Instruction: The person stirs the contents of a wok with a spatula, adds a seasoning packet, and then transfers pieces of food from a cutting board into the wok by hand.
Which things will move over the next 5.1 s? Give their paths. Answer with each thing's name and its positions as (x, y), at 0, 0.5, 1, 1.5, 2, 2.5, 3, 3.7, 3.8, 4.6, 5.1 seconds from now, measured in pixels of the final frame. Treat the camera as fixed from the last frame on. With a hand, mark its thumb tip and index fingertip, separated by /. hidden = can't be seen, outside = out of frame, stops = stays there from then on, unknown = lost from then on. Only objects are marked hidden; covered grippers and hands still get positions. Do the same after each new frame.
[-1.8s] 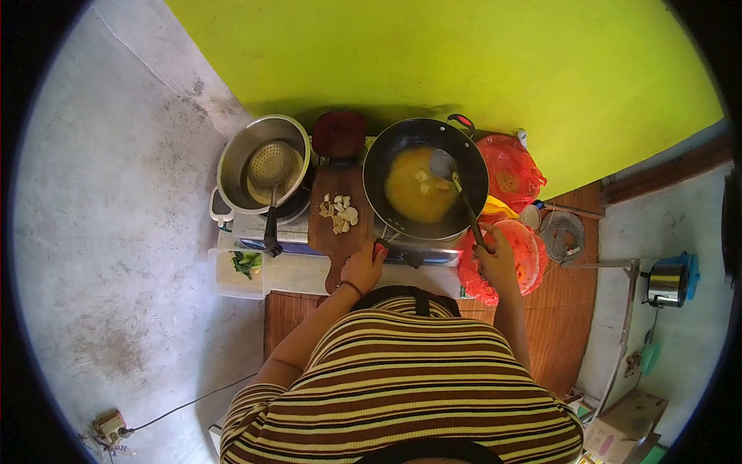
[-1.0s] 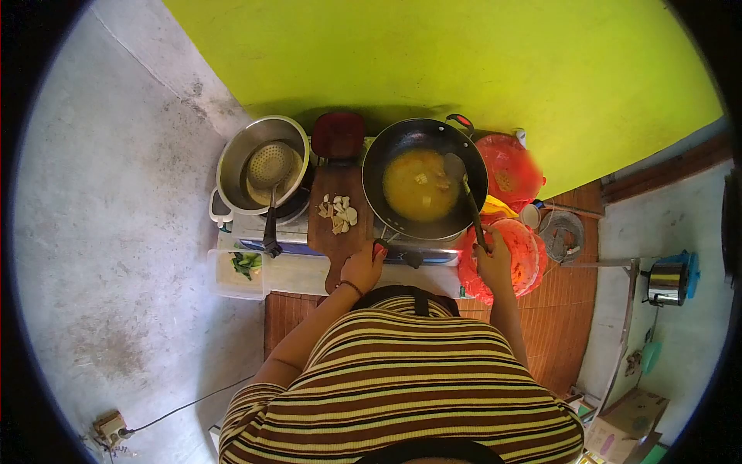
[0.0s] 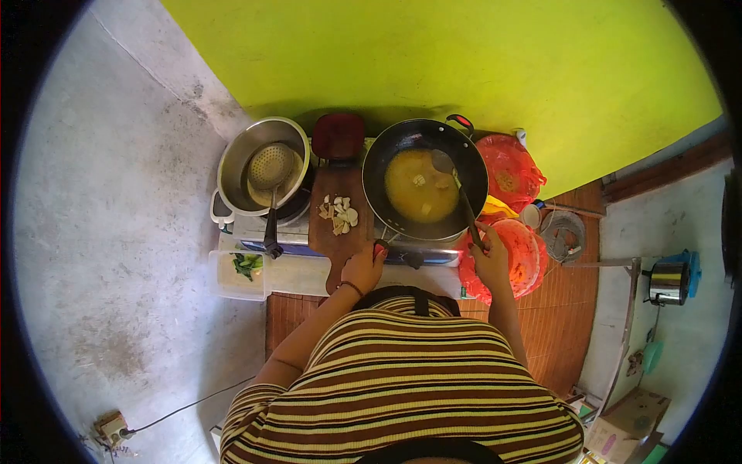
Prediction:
metal spatula with dark handle: (463, 195) (449, 199) (463, 192) (454, 200) (460, 212) (469, 201) (456, 208) (444, 195) (449, 189) (455, 221) (441, 214)
right hand: (474, 248)/(478, 224) (467, 251)/(469, 228) (475, 246)/(479, 224) (472, 251)/(475, 228) (485, 262)/(483, 240) (484, 247)/(483, 224) (480, 253)/(474, 230) (467, 243)/(464, 219) (463, 234)/(463, 209) (489, 265)/(480, 243) (469, 258)/(464, 235)

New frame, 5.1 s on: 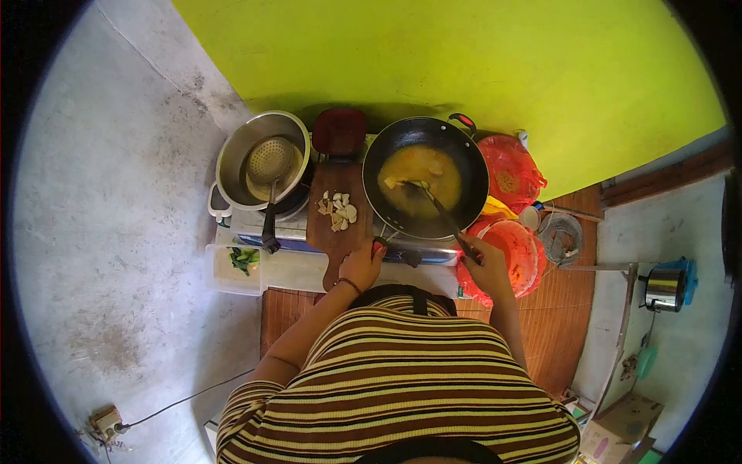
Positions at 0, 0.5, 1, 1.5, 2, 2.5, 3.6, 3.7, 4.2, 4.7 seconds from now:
metal spatula with dark handle: (442, 213) (467, 192) (453, 194) (461, 214) (465, 200) (455, 209) (449, 205) (448, 203) (440, 209) (438, 209)
left hand: (382, 251)/(374, 246) (383, 251)/(374, 246) (384, 250)/(373, 248) (383, 251)/(374, 248) (384, 250)/(375, 249) (383, 250)/(373, 248) (384, 250)/(373, 247) (385, 251)/(373, 246) (385, 252)/(371, 232) (389, 208)/(366, 189)
right hand: (468, 258)/(464, 235) (474, 229)/(475, 216) (471, 232)/(470, 219) (472, 238)/(472, 226) (473, 242)/(477, 226) (472, 239)/(471, 228) (462, 250)/(465, 232) (457, 249)/(462, 232) (447, 249)/(452, 233) (341, 300)/(334, 290)

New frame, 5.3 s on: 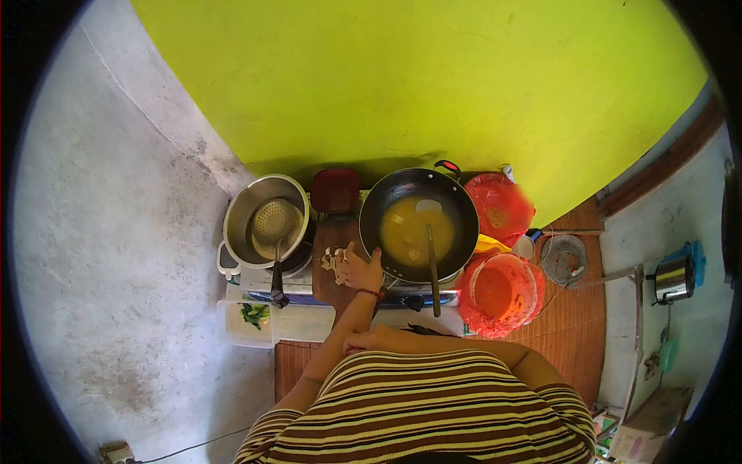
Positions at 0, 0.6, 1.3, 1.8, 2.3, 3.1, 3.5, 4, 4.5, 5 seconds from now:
metal spatula with dark handle: (431, 253) (431, 253) (431, 253) (432, 253) (447, 242) (432, 239) (448, 240) (430, 244) (446, 240) (432, 235)
left hand: (378, 252)/(351, 244) (374, 253)/(349, 246) (383, 260)/(357, 249) (386, 299)/(375, 289) (386, 296)/(378, 301) stops
right hand: (357, 359)/(347, 353) (359, 361)/(346, 355) (356, 356)/(347, 352) (435, 291)/(440, 286) (458, 283)/(460, 270) (446, 275)/(447, 263) (459, 277)/(462, 262) (446, 277)/(446, 264) (457, 277)/(460, 262) (447, 271)/(447, 257)

